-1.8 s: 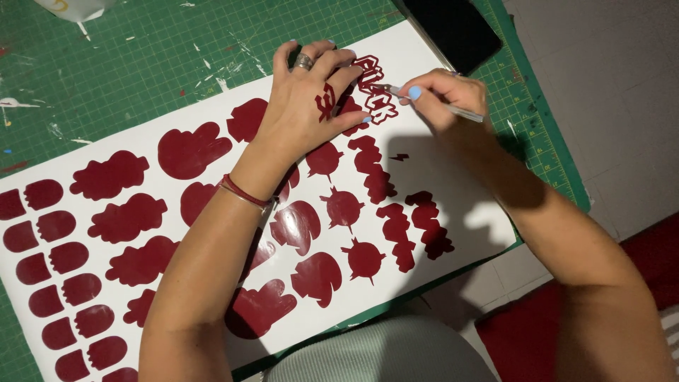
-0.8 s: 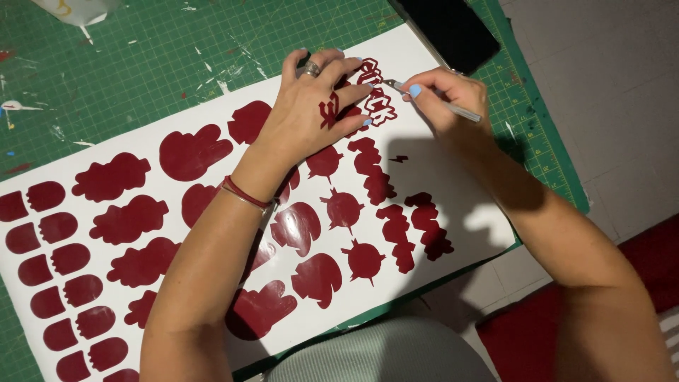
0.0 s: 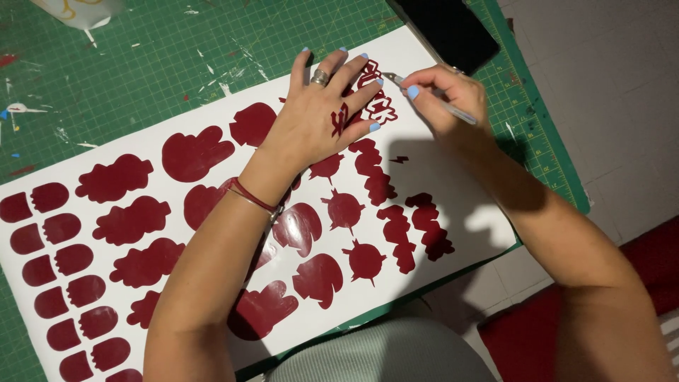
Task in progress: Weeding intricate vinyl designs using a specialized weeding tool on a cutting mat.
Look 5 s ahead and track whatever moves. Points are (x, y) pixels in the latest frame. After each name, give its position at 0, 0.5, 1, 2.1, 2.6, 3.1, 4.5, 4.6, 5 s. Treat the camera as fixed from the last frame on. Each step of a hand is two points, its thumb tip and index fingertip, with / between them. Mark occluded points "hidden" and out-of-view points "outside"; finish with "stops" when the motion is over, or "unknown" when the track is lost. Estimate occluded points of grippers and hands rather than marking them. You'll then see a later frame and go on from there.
silver craft knife: (430, 98) (425, 93) (428, 87) (428, 86) (429, 86) (408, 112) stops
left hand: (373, 123)/(375, 86) (360, 102)/(343, 61) (358, 104)/(353, 72) (364, 96)/(364, 69) (355, 90)/(369, 67) (355, 91)/(369, 66) (336, 49)/(348, 30) (353, 57)/(372, 46) (366, 64)/(368, 65)
right hand: (413, 91)/(401, 91) (410, 91)/(399, 76) (416, 77)/(399, 75) (415, 77)/(399, 73) (419, 80)/(402, 72) (416, 106)/(389, 102) (413, 110)/(382, 104) (415, 109)/(382, 105) (419, 105)/(383, 104)

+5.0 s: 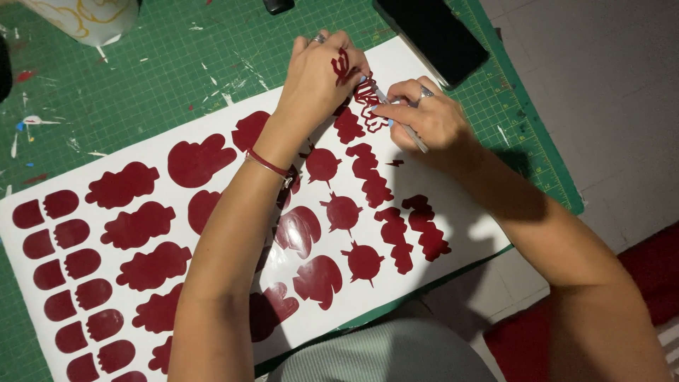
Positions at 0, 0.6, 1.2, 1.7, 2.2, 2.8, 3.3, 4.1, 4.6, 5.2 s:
silver craft knife: (402, 120) (402, 120) (421, 118) (407, 63) (383, 68) (377, 68) (375, 71) (390, 57) (381, 64) (387, 58)
left hand: (360, 73)/(363, 74) (358, 71)/(362, 72) (346, 75)/(355, 67) (345, 76)/(353, 66) (346, 69)/(349, 50) (344, 71)/(344, 36) stops
right hand: (411, 111)/(377, 110) (405, 112)/(377, 110) (406, 102)/(387, 100) (394, 83)/(383, 71) (378, 77)/(369, 72) (373, 81)/(366, 72) (373, 81)/(365, 78) (379, 72)/(371, 65) (371, 73)/(364, 70) (369, 70)/(366, 67)

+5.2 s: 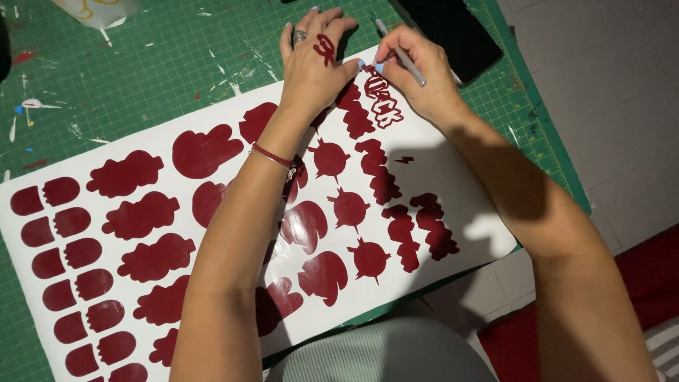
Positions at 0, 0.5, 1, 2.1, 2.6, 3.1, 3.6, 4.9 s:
silver craft knife: (401, 53) (414, 44) (437, 45) (419, 66) (480, 89) (551, 117) (510, 206) (461, 206)
red vinyl lettering outline: (382, 98) (384, 92) (393, 93) (362, 70) (360, 110) (359, 150) (357, 189) (360, 174)
left hand: (357, 65)/(355, 27) (352, 64)/(355, 31) (353, 65)/(357, 37) (383, 64)/(392, 43) unknown
right hand: (382, 64)/(380, 62) (386, 61)/(391, 52) (411, 56)/(408, 52) (399, 88)/(384, 53) unknown

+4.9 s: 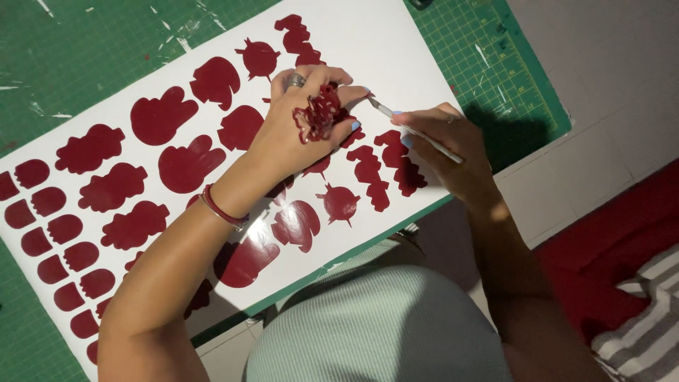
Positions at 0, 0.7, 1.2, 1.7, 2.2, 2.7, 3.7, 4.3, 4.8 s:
silver craft knife: (418, 132) (420, 144) (402, 170) (416, 134) (434, 143) (519, 194) (508, 184) (500, 180) (486, 199)
white backing sheet with red vinyl shapes: (233, 175) (233, 175) (233, 175) (219, 176) (238, 186) (271, 179) (303, 180) stops
red vinyl lettering outline: (315, 116) (328, 109) (323, 117) (185, 239) (176, 278) (178, 272) (376, 249) (370, 250) (368, 245)
left hand: (351, 122)/(363, 96) (350, 103)/(371, 85) (364, 113)/(376, 89) (244, 228)/(222, 172) (238, 266)/(205, 207) (239, 239)/(202, 202) (398, 214)/(411, 185) (401, 207)/(408, 187) (402, 205)/(403, 183)
right hand: (410, 137)/(399, 120) (418, 152)/(405, 134) (401, 168)/(380, 157) (400, 160)/(392, 135) (429, 157)/(415, 129) (524, 185)/(484, 190) (494, 166)/(488, 190) (499, 172)/(489, 193) (469, 214)/(465, 197)

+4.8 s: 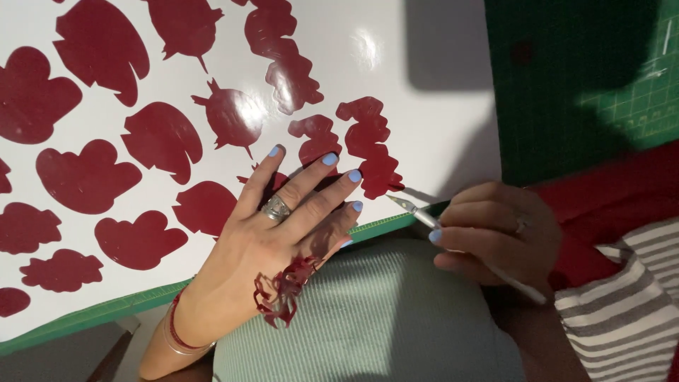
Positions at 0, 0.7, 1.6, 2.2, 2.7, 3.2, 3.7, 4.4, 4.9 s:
silver craft knife: (467, 248) (480, 247) (475, 245) (491, 246) (488, 244) (488, 236) stops
red vinyl lettering outline: (284, 291) (281, 294) (296, 293) (303, 272) (304, 275) (315, 273) (312, 266) (330, 237) (316, 235)
left hand: (349, 230)/(359, 197) (360, 228)/(358, 203) (363, 226)/(378, 187) (365, 215)/(375, 166) (363, 210)/(382, 170) (371, 200)/(393, 177) (378, 195)/(390, 183) (383, 183)/(378, 167) (371, 179)/(376, 186)
right hand: (436, 261)/(441, 233) (452, 266)/(445, 233) (446, 270)/(439, 231) (456, 249)/(457, 231) (456, 241)/(448, 229) (452, 224)/(454, 225) (453, 230)/(447, 219) (450, 222)/(447, 225) (453, 220)/(448, 226)

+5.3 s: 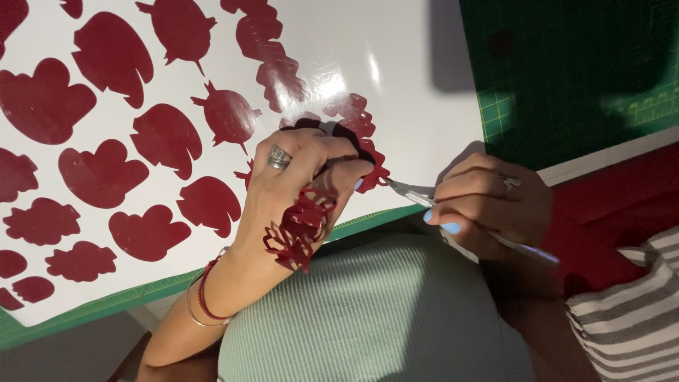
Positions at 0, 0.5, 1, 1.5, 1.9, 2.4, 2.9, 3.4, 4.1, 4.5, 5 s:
silver craft knife: (470, 220) (463, 222) (466, 219) (461, 219) (466, 219) (464, 220) (458, 228) (409, 217) (405, 212) (405, 209) (416, 201)
red vinyl lettering outline: (297, 230) (303, 228) (304, 229) (311, 229) (315, 227) (307, 221) (306, 215) (302, 210) (298, 207) stops
left hand: (351, 166)/(363, 164) (361, 173)/(357, 163) (363, 177)/(358, 161) (372, 185)/(366, 176) (369, 173)/(358, 162) (364, 167)/(354, 169) (370, 176)/(353, 161) (367, 174)/(364, 176) (356, 172)/(358, 177) (358, 171)/(348, 156) (359, 175)/(348, 160)
right hand: (441, 207)/(433, 215) (428, 209)/(429, 213) (428, 200)/(428, 213) (427, 203)/(424, 214) (434, 202)/(425, 215) (438, 204)/(427, 215) (450, 264)/(431, 225) (395, 254)/(401, 223) (397, 250)/(401, 222) (398, 247)/(402, 220) (411, 251)/(411, 217)

